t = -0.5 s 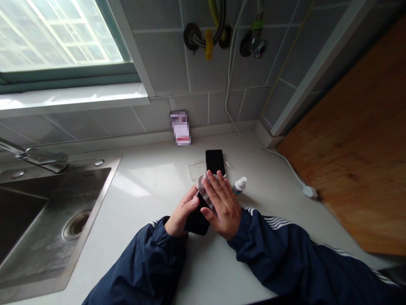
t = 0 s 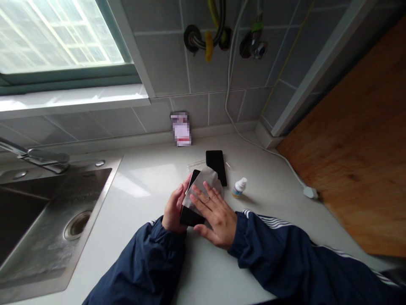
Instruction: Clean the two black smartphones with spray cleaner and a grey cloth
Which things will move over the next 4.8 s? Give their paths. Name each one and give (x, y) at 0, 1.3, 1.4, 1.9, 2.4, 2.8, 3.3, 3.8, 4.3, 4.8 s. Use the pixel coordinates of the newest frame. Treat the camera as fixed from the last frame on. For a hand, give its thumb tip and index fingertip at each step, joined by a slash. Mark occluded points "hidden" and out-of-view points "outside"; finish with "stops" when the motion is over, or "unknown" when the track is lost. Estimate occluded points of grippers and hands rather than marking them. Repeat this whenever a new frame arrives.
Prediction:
smaller black smartphone: (194, 199) (183, 190) (183, 189) (185, 189) (189, 187) (192, 184) (189, 180) (190, 175) (193, 170) (193, 171)
grey cloth: (202, 187) (191, 213) (193, 225) (211, 249) stops
left hand: (182, 183)/(195, 174) (166, 179)/(182, 174) (164, 179)/(181, 173) (167, 178)/(184, 172) (170, 178)/(188, 170) (181, 181)/(190, 173) (173, 180)/(187, 175) (183, 178)/(188, 172) (187, 174)/(188, 166) (190, 177)/(183, 166)
right hand: (194, 228)/(191, 195) (201, 237)/(188, 230) (203, 243)/(190, 237) (199, 218)/(202, 227) (197, 218)/(193, 220) (199, 210)/(197, 216) (199, 211)/(195, 210) (199, 213)/(195, 213) (199, 215)/(194, 215) (198, 216)/(194, 218)

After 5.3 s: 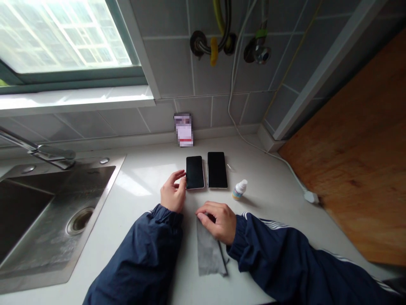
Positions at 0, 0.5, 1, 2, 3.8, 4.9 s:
left hand: (186, 177)/(185, 172) (185, 182)/(185, 179) (188, 186)/(189, 186) (210, 209)/(222, 213) (204, 192)/(194, 176) (194, 178)/(198, 182)
right hand: (199, 214)/(195, 218) (203, 211)/(221, 224) (208, 210)/(211, 230) (197, 230)/(198, 220) unknown

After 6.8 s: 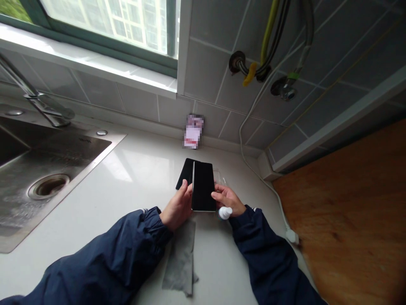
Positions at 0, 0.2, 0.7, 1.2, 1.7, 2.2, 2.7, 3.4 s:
larger black smartphone: (204, 186) (195, 193) (185, 188) (184, 187) (184, 188) (189, 189) (189, 191) (185, 192)
small white spray bottle: (225, 213) (220, 222) (203, 248) (206, 236) (212, 199) (213, 199) (211, 200) (209, 202)
left hand: (187, 179)/(208, 181) (185, 180)/(206, 182) (176, 176)/(195, 179) (175, 177)/(197, 181) (178, 179)/(198, 181) (182, 181)/(201, 187) stops
right hand: (211, 194)/(211, 194) (204, 198)/(206, 199) (207, 243)/(206, 226) (203, 245)/(198, 231) (211, 188)/(211, 174) (212, 190)/(212, 174) (204, 200)/(202, 187) (204, 201)/(201, 186)

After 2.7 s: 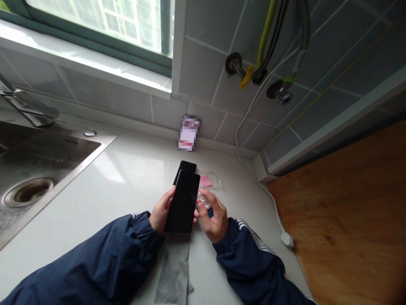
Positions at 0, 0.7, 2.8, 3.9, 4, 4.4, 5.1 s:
larger black smartphone: (183, 201) (182, 201) (177, 196) (173, 191) stops
small white spray bottle: (207, 206) (205, 208) (220, 199) stops
left hand: (177, 187)/(196, 196) (175, 186)/(195, 195) (167, 182)/(191, 185) (161, 176)/(187, 181) stops
right hand: (199, 205)/(197, 192) (200, 206)/(197, 191) (214, 194)/(217, 190) (182, 230)/(187, 230) (180, 231)/(185, 230) (182, 228)/(186, 228) (176, 242)/(182, 242)

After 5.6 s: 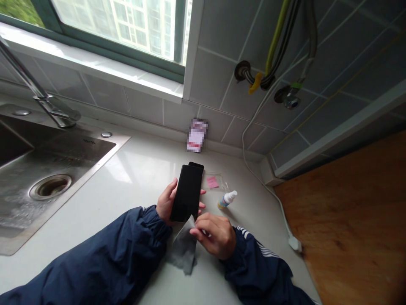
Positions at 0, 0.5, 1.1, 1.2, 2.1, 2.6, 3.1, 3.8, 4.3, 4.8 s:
larger black smartphone: (188, 193) (187, 194) (186, 195) (187, 197) (190, 200) (190, 193) (191, 205) (192, 205) (187, 193) (187, 192)
grey cloth: (184, 247) (194, 212) (189, 193) (191, 191) (190, 195) (183, 208) (195, 191) (193, 190) (184, 201) (181, 209)
left hand: (178, 178)/(200, 185) (183, 181)/(202, 183) (179, 179)/(197, 179) (181, 180)/(199, 179) (175, 179)/(199, 181) (170, 176)/(200, 182) (176, 177)/(206, 178) (176, 180)/(202, 182) (168, 176)/(200, 182) (166, 174)/(201, 183)
right hand: (193, 231)/(194, 232) (205, 187)/(206, 182) (183, 223)/(181, 196) (183, 221)/(183, 192) (175, 227)/(178, 194) (173, 256)/(171, 213) (183, 219)/(187, 187) (179, 220)/(182, 191) (173, 243)/(170, 210) (177, 255)/(168, 224)

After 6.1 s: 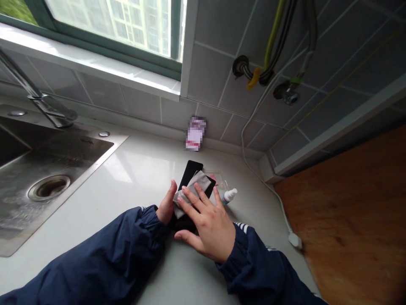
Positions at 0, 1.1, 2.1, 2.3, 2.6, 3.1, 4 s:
larger black smartphone: (193, 203) (191, 208) (187, 195) (189, 196) (190, 202) (193, 209) (193, 206)
grey cloth: (191, 193) (194, 190) (188, 216) (189, 208) (197, 193) (200, 186) (193, 198)
right hand: (173, 236)/(177, 197) (182, 221)/(182, 192) (180, 257)/(180, 216) (182, 242)/(184, 206) (186, 227)/(190, 194) (188, 213)/(193, 182) (178, 234)/(180, 200)

